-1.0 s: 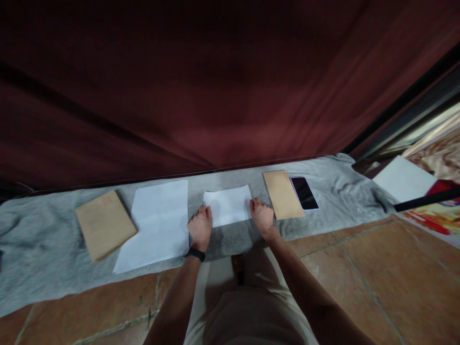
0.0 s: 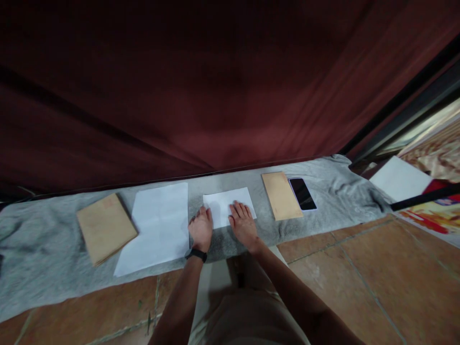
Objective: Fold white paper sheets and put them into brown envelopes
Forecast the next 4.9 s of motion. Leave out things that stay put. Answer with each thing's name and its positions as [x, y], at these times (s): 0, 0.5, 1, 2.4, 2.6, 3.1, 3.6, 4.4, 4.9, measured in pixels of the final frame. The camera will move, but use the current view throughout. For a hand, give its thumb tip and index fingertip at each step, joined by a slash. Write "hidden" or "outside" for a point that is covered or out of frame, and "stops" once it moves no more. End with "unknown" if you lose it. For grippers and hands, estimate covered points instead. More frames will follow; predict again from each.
left hand: [208, 211]/[205, 213] [219, 213]/[217, 204] [229, 219]/[228, 207] [231, 208]/[226, 197] [224, 209]/[218, 197] [229, 224]/[228, 211] [227, 227]/[227, 215] [225, 224]/[217, 214] [214, 224]/[213, 214]
right hand: [230, 218]/[230, 207] [231, 218]/[230, 206] [236, 217]/[236, 205] [243, 209]/[243, 198] [243, 209]/[243, 198] [243, 209]/[243, 198] [250, 202]/[249, 199] [239, 229]/[233, 230] [250, 231]/[243, 229]

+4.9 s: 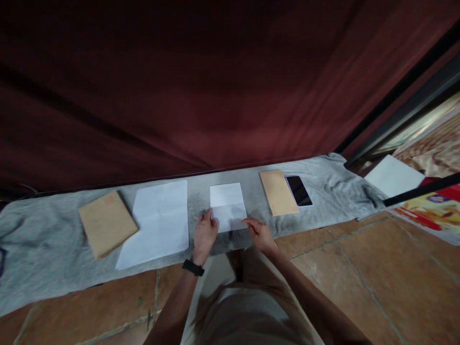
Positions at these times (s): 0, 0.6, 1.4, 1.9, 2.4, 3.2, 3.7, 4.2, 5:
left hand: [212, 219]/[211, 210] [233, 231]/[231, 221] [232, 231]/[231, 218] [230, 232]/[231, 221] [235, 225]/[230, 211] [227, 227]/[222, 213] [239, 207]/[239, 197] [219, 209]/[216, 198] [222, 238]/[219, 223]
right hand: [247, 225]/[241, 223] [224, 216]/[217, 209] [233, 222]/[228, 211] [238, 223]/[234, 213] [239, 225]/[234, 214] [238, 224]/[235, 214] [239, 224]/[236, 212] [239, 224]/[236, 212] [245, 227]/[241, 215]

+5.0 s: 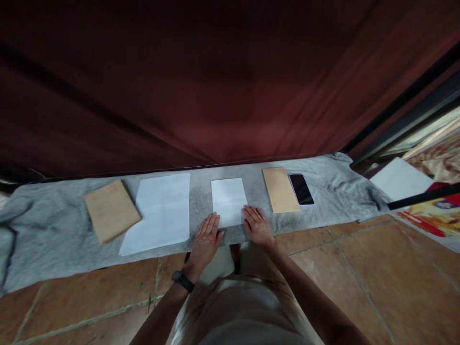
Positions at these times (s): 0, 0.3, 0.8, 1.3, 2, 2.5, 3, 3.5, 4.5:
left hand: [222, 232]/[220, 217] [220, 232]/[224, 222] [216, 233]/[231, 222] [220, 225]/[230, 217] [219, 225]/[221, 224] [221, 213]/[220, 216] [219, 205]/[218, 206] [218, 200]/[216, 202] [217, 198]/[217, 201]
right hand: [246, 222]/[242, 210] [248, 224]/[243, 212] [246, 225]/[239, 215] [245, 224]/[239, 215] [246, 224]/[241, 222] [249, 213]/[248, 216] [249, 205]/[248, 205] [249, 199]/[250, 201] [249, 198]/[249, 200]

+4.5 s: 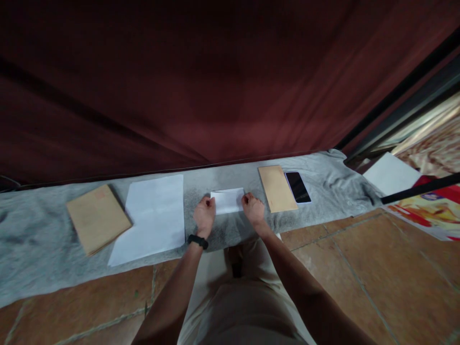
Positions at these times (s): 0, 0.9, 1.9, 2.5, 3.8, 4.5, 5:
left hand: [212, 200]/[212, 203] [212, 201]/[211, 203] [213, 199]/[211, 202] [213, 198]/[210, 201] [214, 198]/[210, 199] [235, 222]/[234, 210] [237, 226]/[235, 212]

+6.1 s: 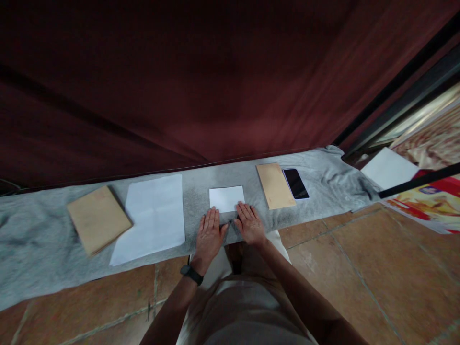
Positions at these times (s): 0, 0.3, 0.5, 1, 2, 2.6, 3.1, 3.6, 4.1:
folded white paper sheet: [227, 199] [228, 199] [227, 199] [228, 199] [226, 199] [225, 192] [234, 201] [233, 209] [229, 208]
left hand: [225, 226]/[219, 211] [230, 207]/[226, 195] [228, 203]/[223, 192] [225, 204]/[220, 192] unknown
right hand: [236, 220]/[236, 207] [237, 220]/[237, 207] [237, 220]/[237, 207] [233, 204]/[233, 193] [237, 205]/[238, 193] [244, 194]/[234, 193] [244, 205]/[240, 203] [244, 197]/[237, 192] [231, 228]/[227, 215]

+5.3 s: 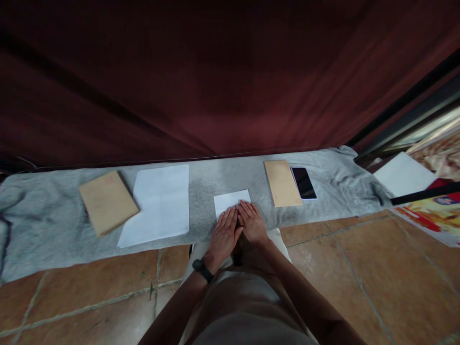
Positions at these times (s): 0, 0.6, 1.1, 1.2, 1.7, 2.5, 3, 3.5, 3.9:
left hand: [240, 228]/[238, 211] [240, 233]/[235, 213] [233, 235]/[228, 216] [237, 234]/[234, 216] [242, 233]/[241, 216] [248, 210]/[251, 198] [248, 208]/[248, 196] [235, 229]/[236, 214] [223, 220]/[222, 206]
right hand: [240, 217]/[237, 207] [241, 219]/[238, 207] [247, 221]/[246, 208] [245, 220]/[242, 208] [243, 207]/[242, 195] [249, 225]/[245, 212] [249, 225]/[246, 212] [250, 211]/[248, 201] [249, 201]/[250, 195]

